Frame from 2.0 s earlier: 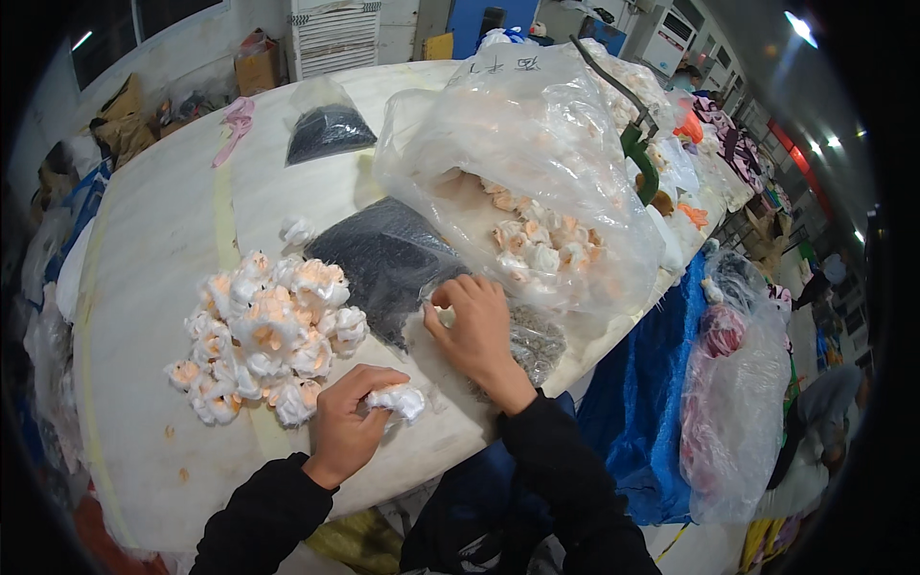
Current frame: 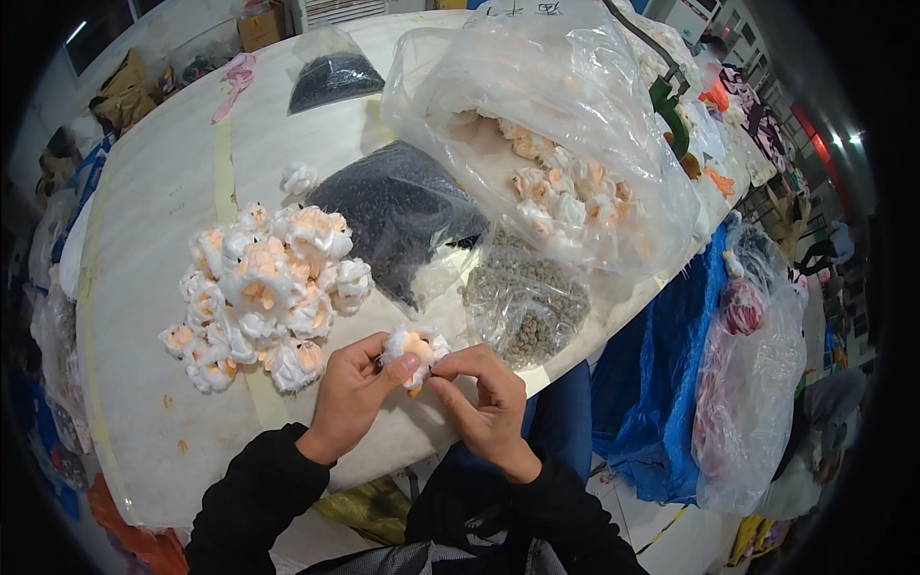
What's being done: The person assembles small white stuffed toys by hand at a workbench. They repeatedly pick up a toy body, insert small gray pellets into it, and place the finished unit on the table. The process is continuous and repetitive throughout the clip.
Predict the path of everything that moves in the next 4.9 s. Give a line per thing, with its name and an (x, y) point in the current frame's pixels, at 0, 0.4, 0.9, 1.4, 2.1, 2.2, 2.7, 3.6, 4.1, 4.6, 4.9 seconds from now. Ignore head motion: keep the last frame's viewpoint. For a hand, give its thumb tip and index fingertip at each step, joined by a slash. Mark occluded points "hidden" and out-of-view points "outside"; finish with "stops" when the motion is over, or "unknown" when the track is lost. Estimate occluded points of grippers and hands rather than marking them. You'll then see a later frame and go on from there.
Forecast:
white and peach plush toy: (414, 354) (415, 354) (428, 367) (445, 379) (444, 373) (449, 361) (311, 251) (319, 231) stops
white and peach plush toy: hidden hidden hidden hidden hidden hidden hidden hidden hidden (432, 262) (373, 369)
left hand: (412, 359)/(419, 352) (414, 363)/(421, 357) (416, 380)/(424, 364) (408, 391)/(444, 373) (416, 393)/(436, 365) (413, 380)/(414, 345) (415, 360)/(399, 337) (368, 329)/(353, 296) (350, 317)/(363, 300) (391, 350)/(368, 300) (389, 370)/(394, 353)
right hand: (431, 384)/(438, 370) (429, 384)/(435, 368) (432, 375)/(444, 318) (447, 376)/(439, 350) (446, 376)/(443, 352) (464, 355)/(463, 329) (338, 282)/(319, 206) (522, 204)/(527, 182) (516, 177)/(520, 167) (460, 276)/(458, 244) (396, 377)/(391, 341)

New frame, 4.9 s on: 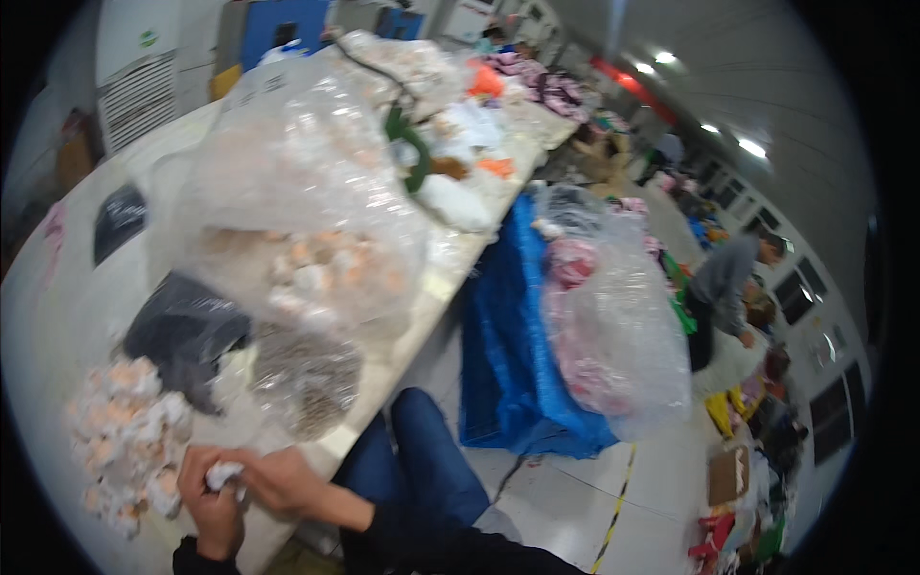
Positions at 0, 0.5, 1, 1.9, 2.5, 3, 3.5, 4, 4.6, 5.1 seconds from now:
white and peach plush toy: (223, 474) (225, 460) (230, 462) (231, 463) (237, 460) (244, 462) (241, 457) (225, 457) stops
left hand: (235, 471)/(230, 457) (231, 461)/(214, 446) (232, 460)/(222, 451) (237, 461)/(220, 453) (235, 454)/(241, 451) (231, 454)/(246, 458) (238, 456)/(243, 448) (225, 455)/(228, 448) stops
right hand: (245, 475)/(224, 447) (234, 382)/(238, 369) (228, 359)/(232, 355) (257, 498)/(242, 487) (259, 471)/(256, 461) (259, 467)/(254, 455) (256, 465)/(254, 453) (238, 461)/(238, 449) stops

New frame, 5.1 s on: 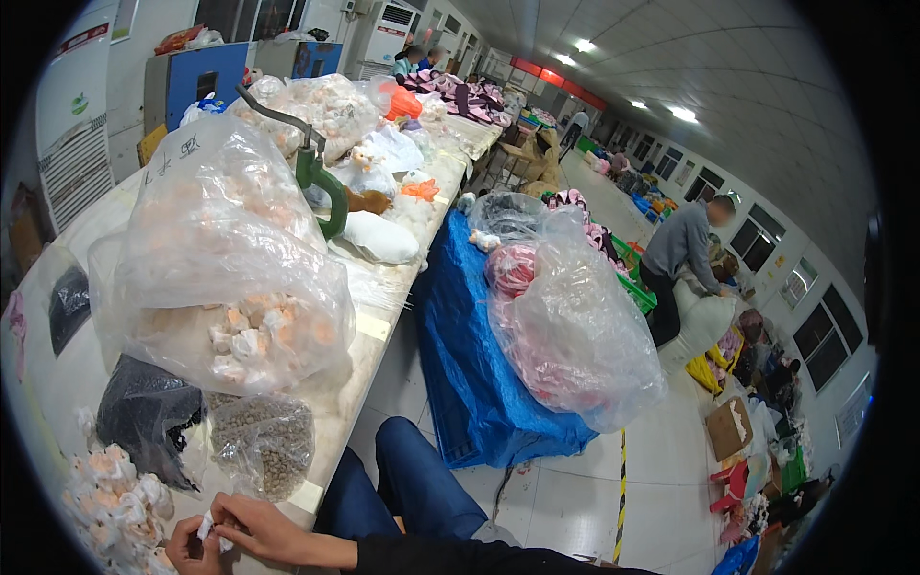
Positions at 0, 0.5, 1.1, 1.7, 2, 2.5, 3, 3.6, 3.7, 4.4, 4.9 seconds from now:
white and peach plush toy: (211, 528) (223, 540) (248, 535) (253, 541) (255, 541) (264, 547) (255, 539) (255, 541) stops
left hand: (212, 533)/(208, 522) (221, 545)/(218, 529) (250, 553)/(246, 541) (256, 557)/(250, 549) (256, 555)/(251, 550) (262, 563)/(255, 550) (256, 558)/(251, 546) (253, 556)/(230, 533) (255, 556)/(232, 531) (245, 553)/(230, 535) (244, 556)/(234, 536)
right hand: (218, 528)/(220, 517) (241, 541)/(206, 507) (255, 536)/(230, 518) (260, 543)/(233, 523) (258, 541)/(233, 522) (263, 543)/(241, 528) (257, 536)/(236, 522) (256, 536)/(242, 525) (255, 537)/(244, 526) (259, 552)/(238, 533) (258, 546)/(237, 528)

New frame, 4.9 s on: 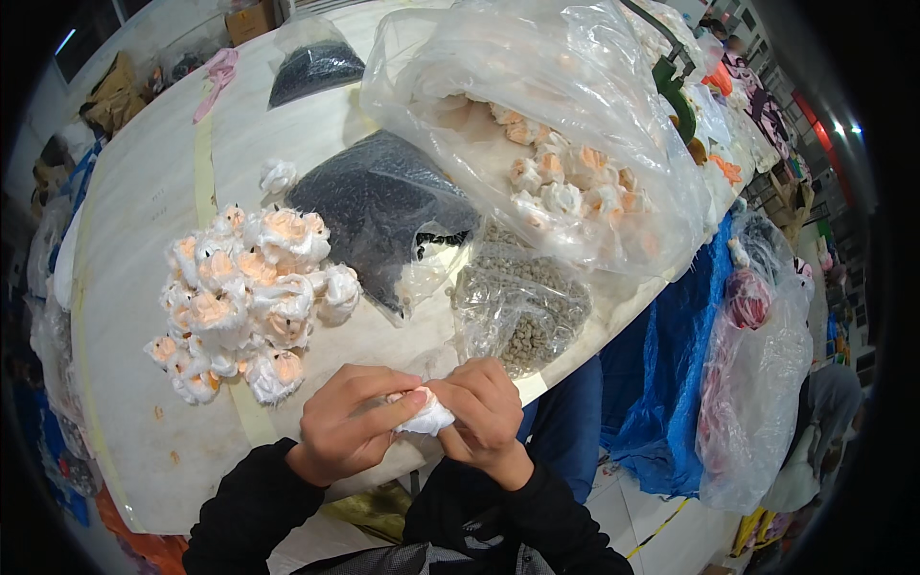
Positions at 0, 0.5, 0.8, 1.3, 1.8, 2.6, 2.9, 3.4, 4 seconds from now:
white and peach plush toy: (424, 411) (418, 415) (412, 418) (415, 419) (415, 415) (396, 389) (383, 382) (378, 377) (372, 378)
left hand: (398, 413)/(424, 395) (393, 412)/(412, 399) (385, 407)/(402, 402) (390, 406)/(403, 407) (388, 408)/(407, 404) (390, 390)/(391, 374) (386, 390)/(381, 371) (382, 384)/(379, 365) (364, 379)/(372, 363)
right hand: (425, 411)/(425, 383) (425, 410)/(421, 381) (426, 415)/(416, 383) (431, 413)/(421, 386) (427, 410)/(422, 384) (414, 391)/(414, 370) (404, 387)/(400, 365) (400, 382)/(396, 360) (396, 390)/(396, 363)

